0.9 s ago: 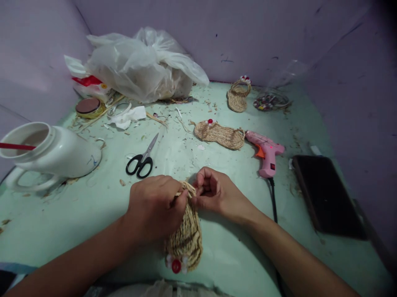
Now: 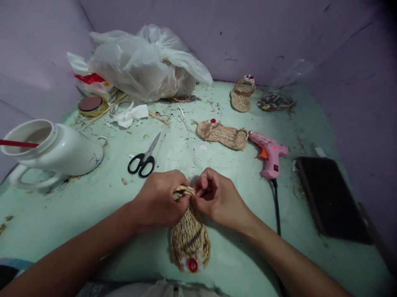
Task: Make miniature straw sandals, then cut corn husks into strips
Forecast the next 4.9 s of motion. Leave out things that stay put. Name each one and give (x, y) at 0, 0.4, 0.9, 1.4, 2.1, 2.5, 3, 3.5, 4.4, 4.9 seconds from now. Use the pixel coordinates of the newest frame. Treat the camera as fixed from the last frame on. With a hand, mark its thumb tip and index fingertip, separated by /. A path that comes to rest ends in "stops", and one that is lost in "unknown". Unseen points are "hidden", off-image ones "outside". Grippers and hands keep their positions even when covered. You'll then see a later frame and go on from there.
woven straw sandal with red and white bead flower: (189, 230) (193, 229) (194, 236) (192, 237) (194, 210) (210, 203) (200, 162) (208, 166) (207, 179) (210, 176)
left hand: (184, 192)/(187, 190) (183, 191)/(185, 192) (186, 194)/(188, 197) (189, 202)/(196, 203) (189, 181)/(186, 172) (195, 190)/(194, 184) (178, 163)/(177, 159) (177, 165)/(176, 165) (196, 185)/(192, 185) (199, 184)/(190, 177)
right hand: (194, 199)/(206, 189) (193, 197)/(206, 192) (193, 196)/(193, 192) (196, 197)/(196, 198) (198, 193)/(188, 181) (207, 185)/(204, 172) (241, 158)/(226, 148) (213, 168)/(212, 168) (203, 178)/(203, 173) (205, 173)/(206, 168)

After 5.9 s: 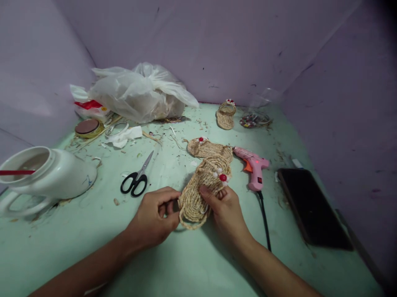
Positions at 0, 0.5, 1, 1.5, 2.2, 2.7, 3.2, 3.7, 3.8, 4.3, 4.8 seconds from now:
woven straw sandal with red and white bead flower: (201, 191) (196, 186) (198, 183) (198, 187) (199, 186) (199, 187) (197, 187) (197, 187) (197, 188) (199, 193) (192, 197)
left hand: (181, 213)/(189, 206) (184, 202)/(182, 203) (186, 205)/(181, 208) (185, 205)/(183, 199) (186, 198)/(183, 203) (186, 202)/(187, 203) (184, 201)/(185, 202) (182, 203)/(179, 209) (180, 202)/(178, 210) (173, 195)/(184, 188) (182, 201)/(183, 190)
right hand: (199, 188)/(201, 183) (221, 199)/(219, 190) (194, 192)/(188, 190) (206, 210)/(206, 202) (208, 207)/(209, 209) (209, 204)/(209, 207) (208, 207)/(208, 207) (208, 207)/(208, 208) (207, 207)/(208, 208) (213, 208)/(218, 210) (197, 223)/(195, 222)

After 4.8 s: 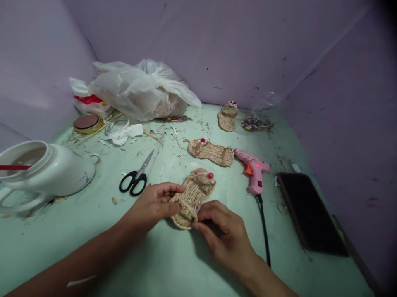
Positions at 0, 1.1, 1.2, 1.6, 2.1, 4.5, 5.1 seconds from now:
woven straw sandal with red and white bead flower: (192, 198) (185, 194) stops
pink hot glue gun: (254, 166) (276, 164) (279, 165) (242, 200) (215, 202) (224, 201) (224, 201)
left hand: (183, 202)/(183, 190) (170, 194)/(174, 179) (170, 194)/(174, 180) (172, 187)/(169, 178) (175, 188)/(170, 180) (171, 183)/(168, 178) (172, 183)/(169, 179)
right hand: (198, 225)/(196, 224) (271, 181)/(257, 176) (271, 181)/(257, 176) (237, 224)/(233, 207) (215, 221)/(210, 211) (223, 220)/(220, 212) (223, 221)/(219, 207)

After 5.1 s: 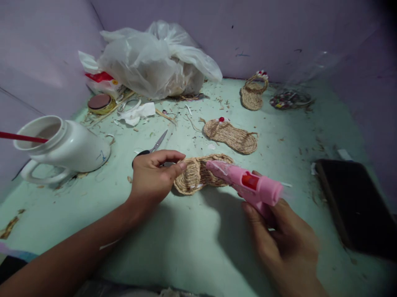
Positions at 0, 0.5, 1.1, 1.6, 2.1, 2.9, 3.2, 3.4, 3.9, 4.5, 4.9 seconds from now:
woven straw sandal with red and white bead flower: (202, 172) (203, 173) (203, 173) (204, 174) (205, 172) (206, 197) (204, 199) (203, 197) (204, 197) (203, 197) (208, 189)
pink hot glue gun: (250, 186) (248, 186) (246, 187) (245, 188) (341, 180) (282, 169) stops
left hand: (187, 164)/(184, 159) (188, 165)/(184, 160) (189, 165)/(185, 160) (190, 166)/(186, 161) (183, 162)/(187, 163) (187, 207)/(199, 197) (189, 207)/(198, 195) (189, 202)/(193, 198) (188, 198)/(193, 199) (197, 173)/(191, 182) (193, 196)/(206, 176)
right hand: (247, 207)/(243, 192) (247, 207)/(243, 204) (245, 209)/(241, 211) (242, 209)/(237, 203) (328, 195)/(324, 191) (212, 220)/(216, 202) (213, 214)/(212, 200) (212, 210)/(212, 202) (212, 208)/(211, 204) (217, 175)/(212, 179) (238, 222)/(239, 202)

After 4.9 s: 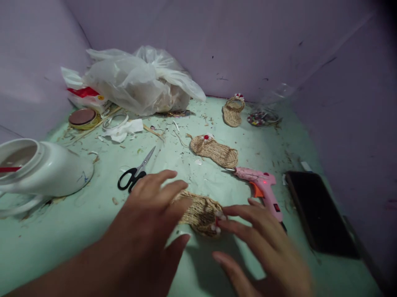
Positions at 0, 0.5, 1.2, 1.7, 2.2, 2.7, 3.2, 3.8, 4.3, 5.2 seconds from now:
woven straw sandal with red and white bead flower: (195, 211) (201, 215) (193, 215) (193, 212) (194, 205) (191, 226) (200, 225) (197, 213) (187, 222) (187, 223)
left hand: (182, 220)/(194, 199) (186, 222)/(197, 203) (159, 186)/(157, 182) (169, 196)/(171, 196) (171, 193)/(168, 194) (185, 188)/(181, 188) (196, 187)/(190, 188) (210, 209)/(206, 196) (195, 211)/(197, 206) (202, 213)/(203, 201)
right hand: (223, 242)/(223, 223) (219, 238)/(222, 209) (237, 200)/(231, 198) (200, 195)/(201, 197) (205, 178)/(201, 179) (192, 205)/(197, 191) (197, 202)/(207, 185) (210, 195)/(221, 188) (201, 205)/(214, 188) (204, 201)/(218, 190)

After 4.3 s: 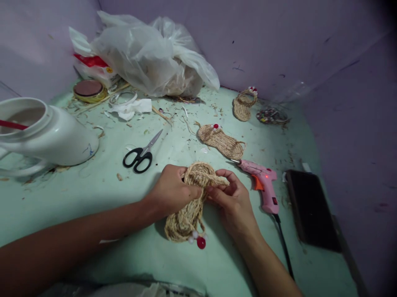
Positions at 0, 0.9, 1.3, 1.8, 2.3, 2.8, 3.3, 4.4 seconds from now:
woven straw sandal with red and white bead flower: (190, 202) (191, 202) (201, 200) (200, 202) (203, 199) (202, 199) (203, 200) (206, 204)
left hand: (199, 192)/(201, 188) (208, 194)/(208, 184) (185, 184)/(168, 190) (185, 186)/(168, 192) (184, 186)/(168, 192) (184, 185)/(169, 190) (184, 185)/(168, 189) (185, 190)/(202, 191)
right hand: (206, 187)/(219, 174) (210, 184)/(223, 176) (208, 179)/(205, 178) (216, 197)/(198, 190) (223, 184)/(212, 182) (225, 193)/(208, 190) (221, 185)/(208, 180) (264, 193)/(265, 188)

